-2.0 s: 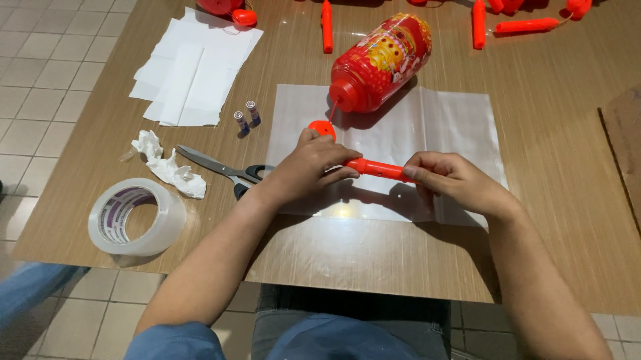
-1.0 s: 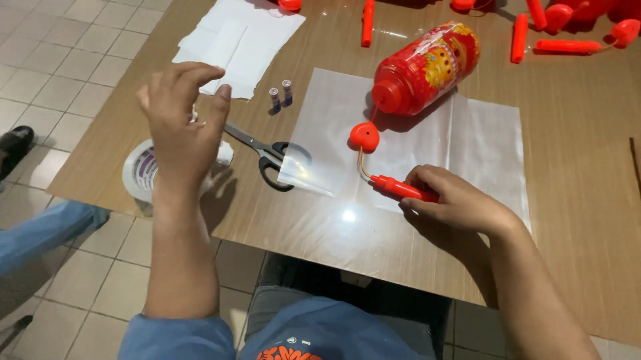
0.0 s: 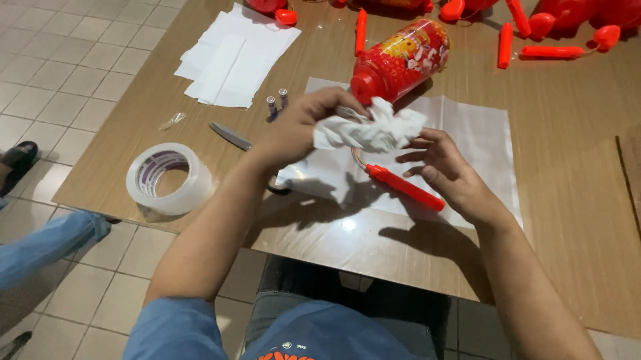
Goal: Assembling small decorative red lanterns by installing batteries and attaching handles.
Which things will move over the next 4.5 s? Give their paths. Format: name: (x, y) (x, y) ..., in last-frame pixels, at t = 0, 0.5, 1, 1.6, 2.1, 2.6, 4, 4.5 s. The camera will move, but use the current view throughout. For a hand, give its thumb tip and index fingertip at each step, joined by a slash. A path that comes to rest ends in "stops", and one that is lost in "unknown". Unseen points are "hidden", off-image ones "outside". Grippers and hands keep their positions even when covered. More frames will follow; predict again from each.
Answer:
red decorated lantern: (401, 62) (401, 62) (401, 62) (401, 62) (401, 62) (401, 62) (439, 68) (412, 62)
red lantern handle stick: (406, 188) (406, 188) (425, 140) (416, 135) (423, 132) (418, 134) (418, 109) (432, 117)
crumpled white tissue: (369, 129) (441, 135) (404, 141) (404, 128) (434, 116) (406, 124) (429, 105) (498, 92)
left hand: (356, 137)/(367, 112) (404, 149)/(407, 121) (394, 166)/(386, 160) (401, 150)/(399, 147) (391, 174)/(400, 139) (389, 154)/(403, 152) (381, 116)/(388, 159) (393, 128)/(387, 159)
right hand: (421, 171)/(413, 131) (449, 132)/(435, 125) (412, 152)/(405, 147) (411, 144)/(398, 137) (442, 131)/(434, 117) (410, 147)/(401, 131) (430, 134)/(417, 117) (501, 107)/(510, 86)

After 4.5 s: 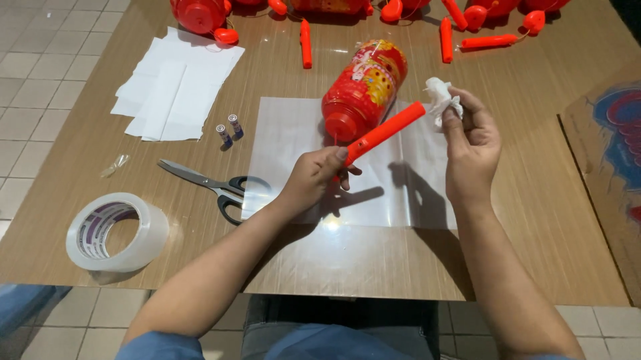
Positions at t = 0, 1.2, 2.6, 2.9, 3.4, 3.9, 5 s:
red decorated lantern: (365, 89) (365, 89) (365, 89) (365, 89) (365, 89) (365, 89) (346, 90)
red lantern handle stick: (384, 132) (388, 145) (395, 153) (425, 134) (398, 151) (390, 160) (390, 160)
crumpled white tissue: (442, 100) (361, 146) (350, 157) (301, 120) (335, 138) (319, 127) (358, 160)
left hand: (348, 146)/(348, 176) (351, 193)/(373, 172) (361, 168)/(351, 151) (297, 116)/(307, 109) (341, 148)/(340, 132) (323, 133)/(325, 115) (362, 165)/(369, 140)
right hand: (448, 112)/(453, 90) (396, 140)/(368, 140) (376, 155)/(372, 146) (408, 142)/(411, 128) (389, 157)/(409, 138) (346, 181)/(343, 153) (363, 179)/(350, 151)

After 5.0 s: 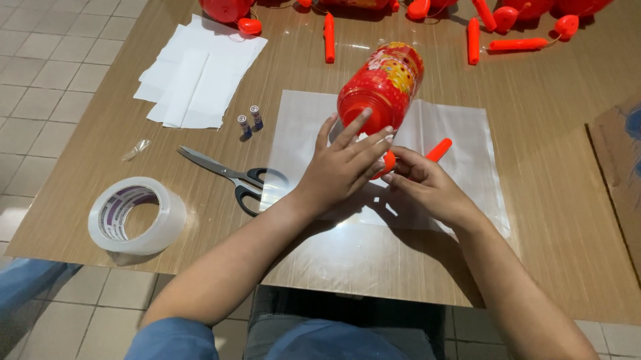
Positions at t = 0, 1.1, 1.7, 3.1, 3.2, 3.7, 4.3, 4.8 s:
red decorated lantern: (381, 88) (382, 90) (371, 97) (362, 106) (367, 103) (376, 95) (374, 169) (376, 164)
crumpled white tissue: (382, 160) (402, 167) (392, 175) (319, 112) (320, 112) (327, 115) (355, 146) (333, 120)
left hand: (385, 165)/(394, 140) (400, 191)/(413, 164) (390, 176)/(388, 161) (308, 115)/(323, 98) (309, 115)/(325, 98) (314, 118)/(332, 98) (356, 134)/(358, 127) (355, 132)/(359, 118)
right hand: (385, 180)/(373, 150) (397, 184)/(401, 146) (386, 197)/(399, 133) (436, 177)/(425, 158) (436, 178)/(425, 165) (371, 145)/(418, 87) (392, 224)/(405, 145) (391, 223)/(414, 151)

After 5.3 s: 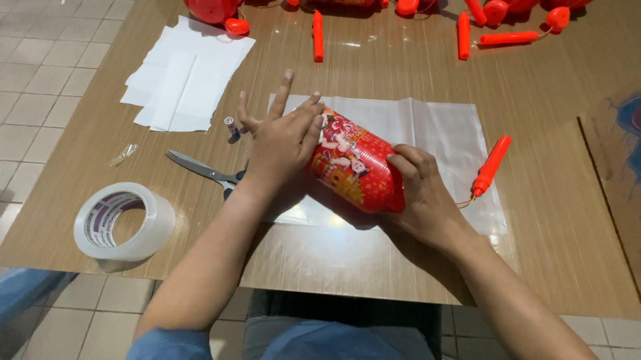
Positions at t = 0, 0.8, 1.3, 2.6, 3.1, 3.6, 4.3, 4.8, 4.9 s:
crumpled white tissue: (324, 121) (323, 120) (337, 130) hidden (352, 136) (356, 143) hidden hidden hidden
left hand: (321, 117)/(323, 104) (322, 115)/(326, 105) (356, 145)/(365, 130) (330, 130)/(331, 134) (371, 154)/(379, 136) (381, 163)/(385, 147) (349, 142)/(350, 131) (313, 112)/(316, 107) (348, 137)/(349, 127)
right hand: (372, 214)/(388, 157) (368, 215)/(386, 153) (372, 218)/(398, 151) (370, 229)/(393, 149) (368, 210)/(394, 146) (367, 215)/(380, 160) (366, 227)/(396, 147) (371, 213)/(377, 159) (358, 233)/(386, 153)

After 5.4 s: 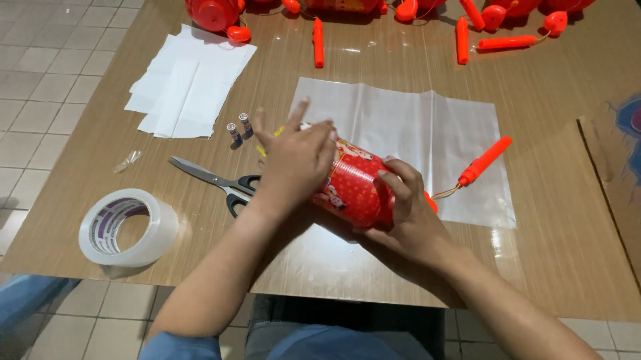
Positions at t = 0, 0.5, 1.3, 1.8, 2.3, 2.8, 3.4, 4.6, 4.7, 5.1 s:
red decorated lantern: (337, 177) (342, 169) (338, 178) (339, 177) (352, 169) (353, 160) (354, 165) (365, 152) (369, 149) (378, 134)
crumpled white tissue: hidden (357, 154) (308, 130) (365, 163) (348, 137) (382, 159) (384, 157) (389, 154) (396, 159) (380, 171)
left hand: (332, 135)/(333, 130) (380, 178)/(387, 156) (308, 118)/(311, 124) (373, 169)/(382, 158) (368, 158)/(376, 139) (407, 186)/(413, 164) (404, 185)/(412, 169) (412, 180)/(420, 159) (422, 190)/(430, 168) (407, 207)/(436, 194)
right hand: (360, 232)/(379, 173) (365, 229)/(406, 151) (359, 229)/(373, 180) (364, 233)/(378, 183) (368, 226)/(405, 159) (364, 221)/(420, 150) (367, 221)/(421, 150) (424, 159)/(412, 146) (427, 149)/(406, 144) (449, 125)/(389, 143)

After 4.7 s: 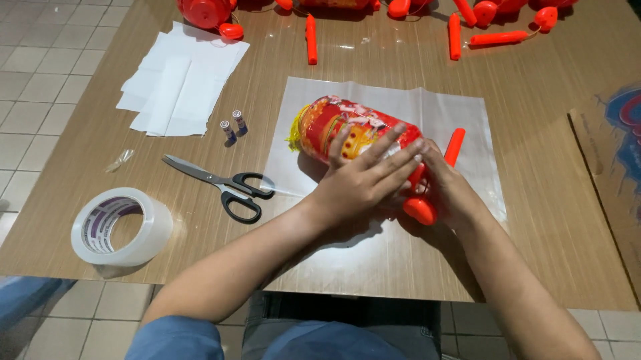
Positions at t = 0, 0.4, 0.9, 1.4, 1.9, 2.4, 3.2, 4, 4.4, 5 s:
red decorated lantern: (363, 143) (371, 127) (392, 123) (367, 183) (391, 114) (361, 153) (363, 166) (368, 123) (339, 156) (336, 164)
crumpled white tissue: (389, 152) (373, 165) (327, 115) (313, 139) (319, 128) (315, 110) (311, 120) (301, 116) (392, 162) (349, 156)
left hand: (415, 183)/(423, 161) (400, 200)/(428, 186) (350, 144)/(361, 117) (319, 122)/(340, 136) (307, 109)/(325, 104) (305, 96)/(321, 80) (313, 106)/(334, 113) (289, 99)/(309, 92) (399, 177)/(404, 163) (353, 139)/(353, 130)
right hand: (420, 142)/(399, 138) (440, 117)/(382, 136) (481, 124)/(424, 125) (440, 176)/(404, 144) (480, 137)/(431, 121) (416, 169)/(416, 123) (431, 175)/(413, 129) (402, 170)/(427, 113) (377, 211)/(399, 132) (364, 229)/(389, 144)

